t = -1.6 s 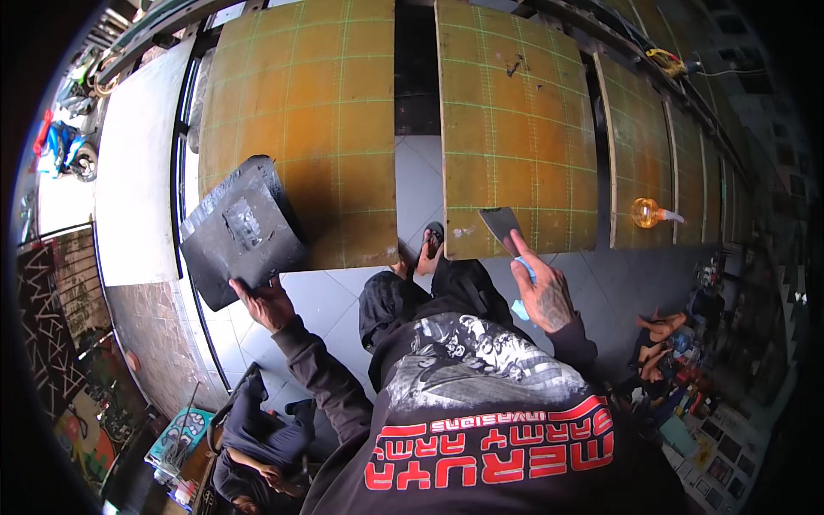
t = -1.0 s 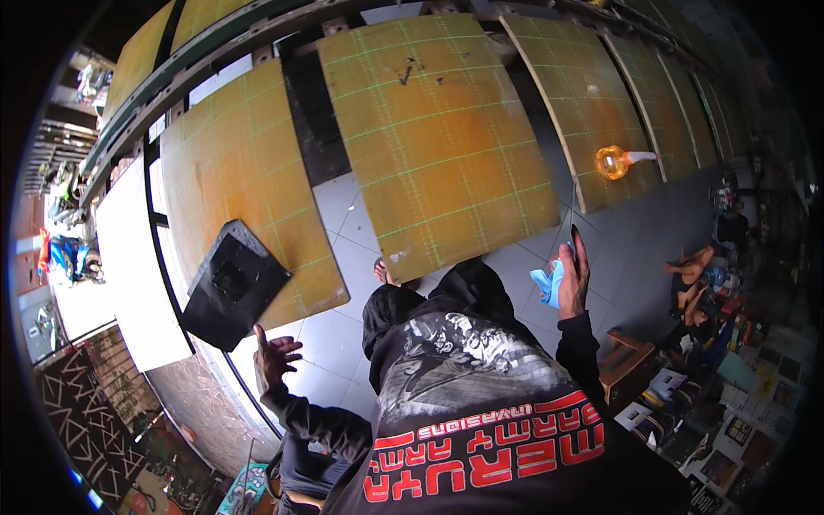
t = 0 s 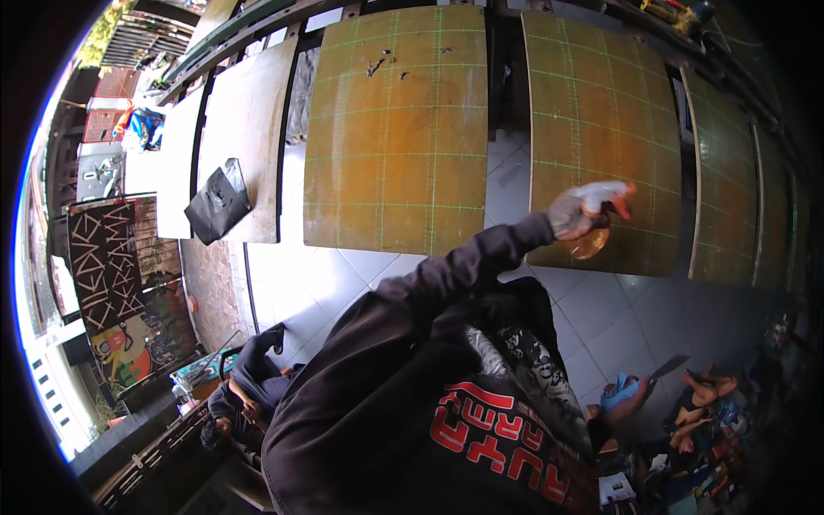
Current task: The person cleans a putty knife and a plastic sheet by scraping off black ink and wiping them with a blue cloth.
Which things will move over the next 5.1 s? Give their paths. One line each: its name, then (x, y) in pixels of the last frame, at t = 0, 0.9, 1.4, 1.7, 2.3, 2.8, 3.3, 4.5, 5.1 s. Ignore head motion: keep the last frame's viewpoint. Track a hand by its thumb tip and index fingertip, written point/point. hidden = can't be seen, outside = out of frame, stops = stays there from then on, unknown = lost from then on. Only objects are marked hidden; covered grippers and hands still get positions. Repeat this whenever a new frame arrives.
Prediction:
metal putty knife: (658, 375) (660, 268) (657, 269) (657, 270) (652, 271) (652, 258) (646, 238) (662, 264) (665, 296)
blue cloth: (619, 393) (623, 309) (619, 309) (617, 310) (614, 311) (615, 301) (611, 286) (624, 299) (624, 321)
orange spray bottle: (594, 224) (457, 224) (459, 210) (464, 196) (460, 149) (374, 158) (324, 240) (543, 211) (593, 221)
left hand: (593, 212)/(618, 191) (448, 186)/(456, 173) (461, 162)/(454, 162) (470, 148)/(463, 161) (464, 97)/(457, 117) (357, 108)/(362, 124) (314, 190)/(322, 203) (561, 181)/(544, 170) (547, 221)/(525, 164)
right hand: (647, 377)/(644, 374) (649, 283)/(648, 275) (646, 284)/(642, 280) (643, 284)/(637, 283) (643, 286)/(633, 289) (639, 274)/(631, 274) (635, 256)/(625, 262) (648, 277)/(641, 274) (653, 310)/(651, 298)

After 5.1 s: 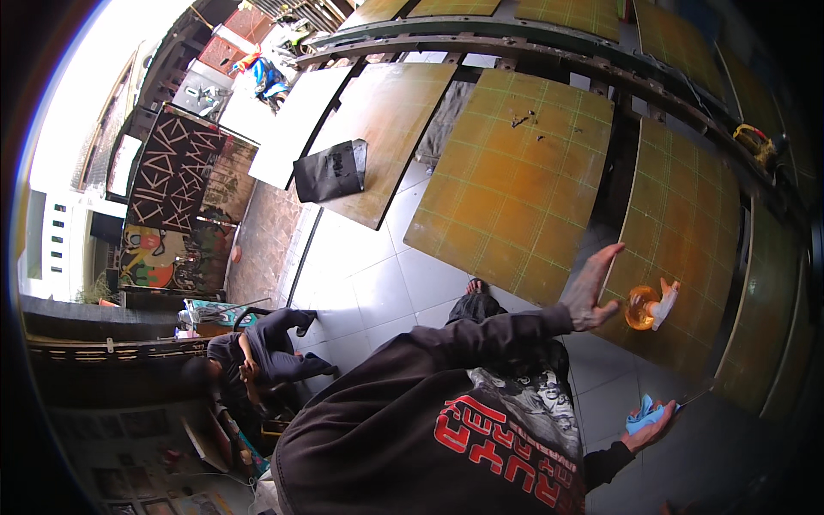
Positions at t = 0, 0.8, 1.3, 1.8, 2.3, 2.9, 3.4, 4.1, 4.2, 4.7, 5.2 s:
folded black plastic sheet: (330, 173) (351, 180) (341, 166) (283, 158) (280, 145) (287, 146) (292, 147) (288, 144) (291, 140) (291, 131) (294, 138)
metal putty knife: (686, 400) (440, 203) (423, 198) (384, 215) (357, 223) (392, 176) (414, 138) (366, 152) (347, 195) (337, 235) (369, 188)
blue cloth: (644, 415) (427, 256) (420, 251) (381, 262) (374, 238) (367, 214) (404, 172) (339, 189) (338, 193) (336, 210) (335, 227)
left hand: (616, 298)/(615, 244) (333, 204)/(334, 210) (334, 183)/(339, 188) (277, 191)/(281, 183) (265, 173)/(271, 165) (267, 173)/(272, 166) (272, 174)/(276, 168) (268, 168)/(274, 163) (270, 165)/(276, 160) (282, 157)/(274, 147) (270, 159)/(278, 154)
right hand: (673, 409)/(673, 400) (430, 226)/(456, 202) (416, 222)/(436, 198) (383, 236)/(391, 214) (350, 240)/(359, 221) (381, 192)/(393, 179) (409, 150)/(418, 140) (355, 167)/(368, 155) (336, 208)/(349, 195) (321, 249)/(338, 236) (356, 207)/(369, 190)

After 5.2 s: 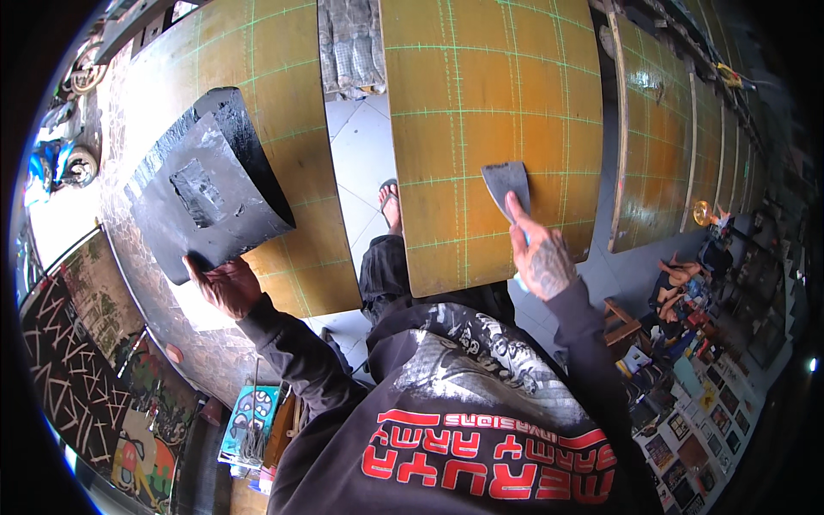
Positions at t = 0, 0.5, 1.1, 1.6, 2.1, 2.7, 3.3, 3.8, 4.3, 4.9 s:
folded black plastic sheet: (207, 187) (210, 198) (219, 224) (216, 203) (254, 141) (273, 100) (321, 61) (279, 80) (208, 164) (222, 133)
metal putty knife: (510, 193) (495, 51) outside outside (492, 70) (408, 165) (414, 169) (451, 199) (532, 243) (532, 212)
blue cloth: (521, 279) (543, 123) (532, 12) outside (547, 196) (471, 240) (476, 241) (504, 262) (523, 275) (538, 286)
left hand: (189, 263)/(189, 239) (203, 266)/(194, 252) (211, 294)/(207, 272) (213, 282)/(206, 258) (234, 224)/(243, 201) (252, 197)/(297, 156) (309, 166)/(307, 138) (247, 190)/(258, 135) (187, 249)/(199, 199) (205, 210)/(216, 176)
right hand: (517, 232)/(513, 195) (507, 76)/(497, 57) outside outside (528, 139)/(490, 68) (461, 177)/(399, 204) (468, 185)/(458, 247) (499, 220)/(466, 240) (533, 271)/(537, 245) (536, 241)/(535, 216)

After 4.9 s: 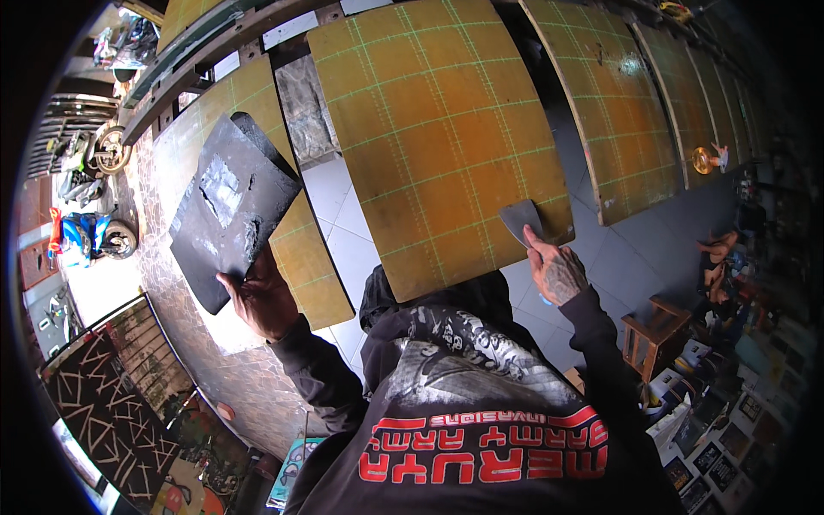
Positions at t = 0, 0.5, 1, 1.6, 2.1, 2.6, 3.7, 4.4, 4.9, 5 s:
folded black plastic sheet: (233, 209) (230, 226) (227, 241) (233, 212) (282, 147) (246, 226) (255, 189) (260, 309) (234, 315) (239, 289)
metal putty knife: (525, 227) (508, 125) (477, 34) (569, 172) (523, 230) (468, 78) (564, 233) (524, 206) (377, 307) (394, 285)
blue cloth: (546, 297) (561, 182) (529, 61) (586, 246) (555, 175) (522, 118) hidden hidden (436, 336) (451, 341)
left hand: (228, 269)/(235, 242) (221, 288)/(226, 265) (222, 314)/(222, 279) (222, 282)/(221, 261) (248, 223)/(254, 200) (264, 281)/(232, 287) (233, 266)/(241, 241) (284, 363)/(257, 367) (249, 383)/(242, 356) (250, 365)/(240, 335)
right hand: (534, 253)/(529, 229) (523, 145)/(512, 129) (481, 41)/(478, 38) (582, 196)/(578, 174) (531, 254)/(528, 233) (473, 88)/(468, 83) (584, 256)/(576, 231) (550, 216)/(522, 203) (425, 339)/(391, 293) (429, 339)/(399, 293)

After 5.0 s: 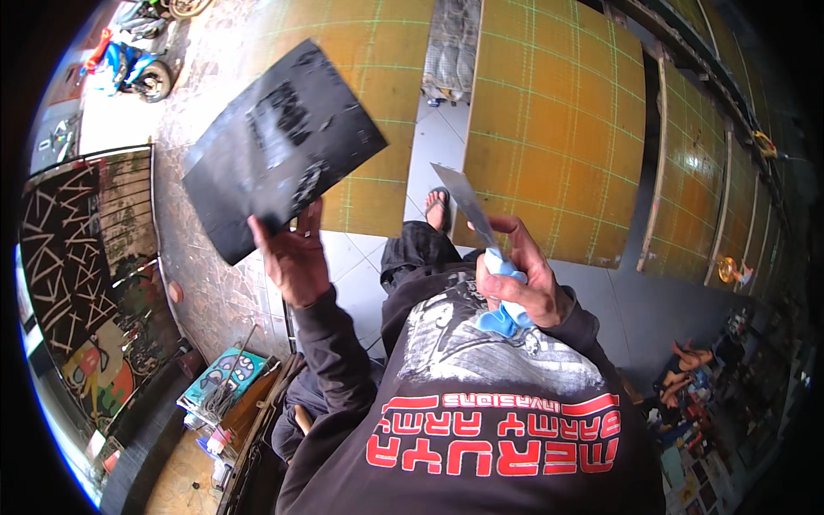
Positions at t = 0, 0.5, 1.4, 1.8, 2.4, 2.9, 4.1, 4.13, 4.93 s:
folded black plastic sheet: (282, 148) (369, 110) (462, 147) (456, 165) (321, 282) (372, 313) (352, 296) (351, 298) (345, 309)
metal putty knife: (472, 215) (481, 220) (591, 215) (575, 237) (589, 239) (550, 218) (593, 247) (581, 241) (518, 222)
blue cloth: (505, 299) (510, 299) (605, 281) (602, 292) (620, 277) hidden hidden hidden hidden
left hand: (249, 238)/(253, 200) (325, 173)/(357, 144) (378, 170)/(382, 173) (367, 203)/(382, 186) (314, 331)/(323, 324) (368, 348)/(372, 338) (337, 335)/(339, 319) (336, 337)/(339, 321) (333, 352)/(333, 335)
right hand: (485, 287)/(470, 227) (516, 255)/(481, 265) (611, 236)/(570, 245) (605, 251)/(565, 267) (610, 265)/(602, 242) (580, 235)/(564, 219) (614, 265)/(592, 248) (611, 264)/(588, 248) (551, 244)/(520, 229)

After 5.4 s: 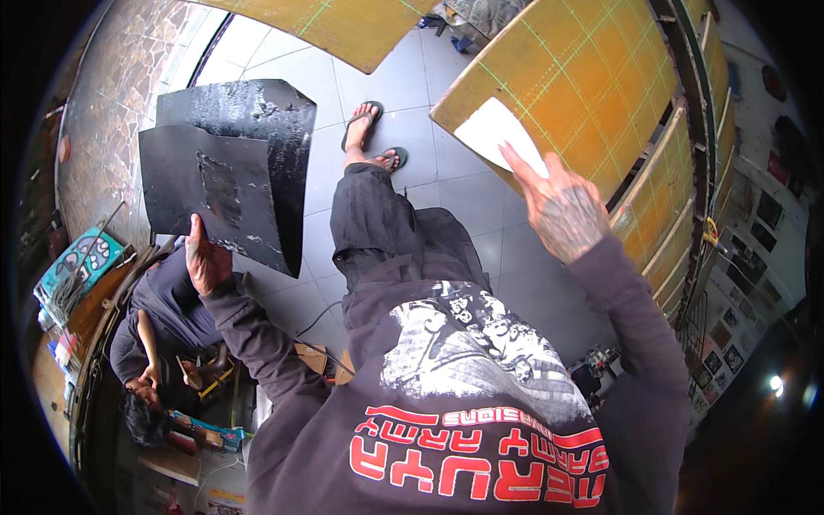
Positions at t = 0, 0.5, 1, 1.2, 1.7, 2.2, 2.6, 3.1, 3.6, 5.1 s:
folded black plastic sheet: (227, 178) (229, 182) (230, 200) (233, 197) (240, 191) (218, 181) (237, 140) (240, 194) (245, 186) outside
metal putty knife: (501, 139) (474, 120) (527, 170) (527, 178) (545, 135) (587, 9) (567, 72) (528, 55) (555, 67) (563, 268)
blue cloth: hidden hidden hidden hidden hidden (604, 147) (586, 188) (552, 131) (569, 155) (513, 320)
left hand: (189, 229)/(199, 205) (193, 235)/(200, 215) (201, 258)/(206, 235) (201, 256)/(205, 233) (201, 245)/(208, 225) (190, 248)/(197, 221) (192, 211)/(204, 186) (224, 254)/(231, 237) (232, 241)/(237, 229) (301, 23)/outside
right hand: (532, 187)/(506, 151) (511, 169)/(482, 133) (546, 213)/(536, 183) (548, 222)/(538, 192) (565, 180)/(558, 151) (602, 73)/(600, 25) (585, 116)/(580, 79) (553, 76)/(539, 57) (585, 87)/(558, 121) (546, 292)/(557, 277)

